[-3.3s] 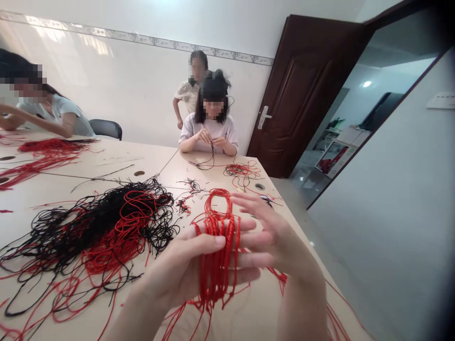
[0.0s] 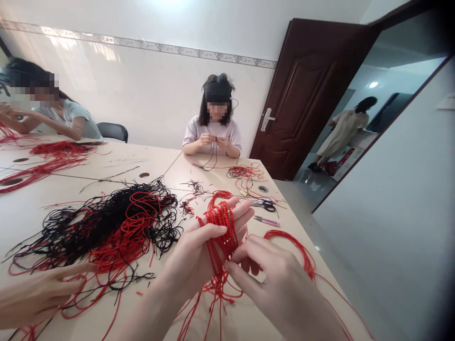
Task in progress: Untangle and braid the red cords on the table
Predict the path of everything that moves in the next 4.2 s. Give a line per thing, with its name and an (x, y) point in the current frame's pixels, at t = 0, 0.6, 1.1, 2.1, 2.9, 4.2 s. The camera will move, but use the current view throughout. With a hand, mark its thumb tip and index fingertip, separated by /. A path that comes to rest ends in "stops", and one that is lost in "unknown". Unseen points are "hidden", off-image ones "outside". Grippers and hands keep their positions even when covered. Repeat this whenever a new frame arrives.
bundle of braided red cords: (222, 242) (223, 243) (226, 242) (226, 246) (231, 249) (227, 248)
left hand: (225, 228)/(229, 194) (229, 238)/(231, 193) (234, 242)/(232, 194) (229, 224)/(245, 203) (223, 213)/(251, 200) (221, 211)/(248, 197)
right hand: (235, 262)/(236, 273) (232, 261)/(241, 273) (242, 239)/(240, 245) (230, 242)/(236, 251) (228, 245)/(229, 249) (242, 228)/(240, 238)

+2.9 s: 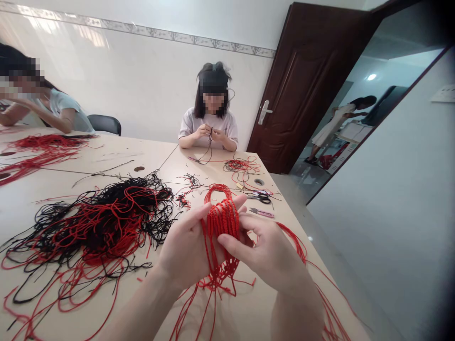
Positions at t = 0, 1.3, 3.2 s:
right hand: (221, 234)/(222, 239) (234, 218)/(233, 228) outside/(210, 299)

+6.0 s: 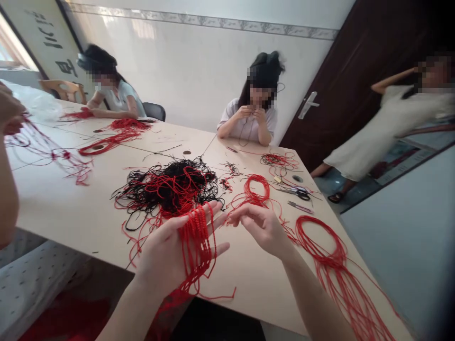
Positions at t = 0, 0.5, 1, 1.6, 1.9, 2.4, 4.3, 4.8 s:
bundle of braided red cords: (196, 248) (241, 236) (253, 234) (253, 232) (250, 230) (251, 230) (258, 224) outside
left hand: (185, 216)/(209, 199) (234, 195)/(257, 192) (247, 195)/(266, 187) (249, 197)/(268, 189) (246, 197)/(267, 189) (247, 197)/(266, 189) (251, 198)/(269, 191) outside
right hand: (241, 215)/(230, 219) (261, 209)/(259, 219) (268, 204)/(259, 210) (259, 211)/(254, 216) (260, 210)/(249, 212) (258, 213)/(248, 213) (259, 218)/(256, 220) outside

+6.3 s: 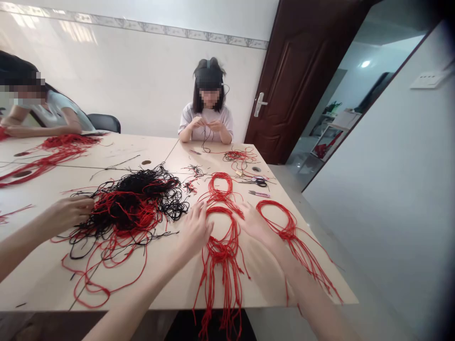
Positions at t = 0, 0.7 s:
left hand: (214, 223)/(211, 210) (206, 275)/(205, 258)
right hand: (240, 225)/(236, 219) (233, 271)/(237, 249)

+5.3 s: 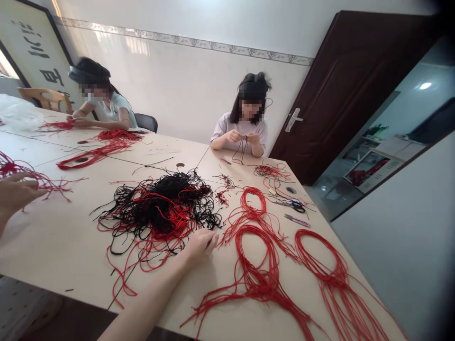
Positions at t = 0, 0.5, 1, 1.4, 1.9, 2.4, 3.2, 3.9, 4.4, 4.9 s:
bunch of tangled red cords: (165, 212) (165, 212) (165, 212) (165, 212) (177, 203) (175, 196) (169, 172) (154, 155) (178, 163) (197, 192)
left hand: (217, 235)/(212, 247) (220, 239)/(221, 229) (219, 231)/(220, 231) (210, 226)/(212, 220) (208, 225)/(211, 224) (204, 223)/(208, 223) (202, 223)/(206, 223) (201, 223)/(205, 222) (202, 219)/(204, 216) (174, 183)/(186, 184)

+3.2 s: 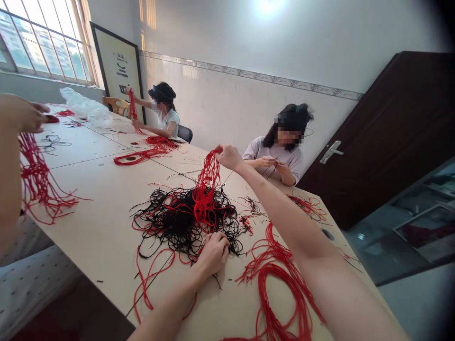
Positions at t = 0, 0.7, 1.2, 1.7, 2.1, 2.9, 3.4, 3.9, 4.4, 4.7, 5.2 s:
bunch of tangled red cords: (207, 188) (202, 171) (225, 185) (240, 219) (238, 214) (261, 204) (256, 191) (206, 207) (191, 211) (198, 209) (223, 180)
left hand: (226, 247)/(230, 248) (225, 246)/(230, 247) (228, 243)/(231, 240) (212, 201)/(222, 204) (205, 189)/(210, 188) (193, 176)/(190, 181) (174, 152)/(179, 157) (178, 174)/(180, 173) (192, 223)/(192, 215) (188, 221)/(189, 211) (188, 219)/(186, 211)
right hand: (216, 154)/(214, 153) (217, 123)/(216, 125) (234, 146)/(233, 149) (269, 223)/(265, 223) (300, 234)/(297, 239) (387, 223)/(387, 224) (406, 216)/(403, 218) (251, 199)/(250, 196) (199, 215)/(201, 213) (214, 179)/(213, 181) (271, 106)/(266, 108)

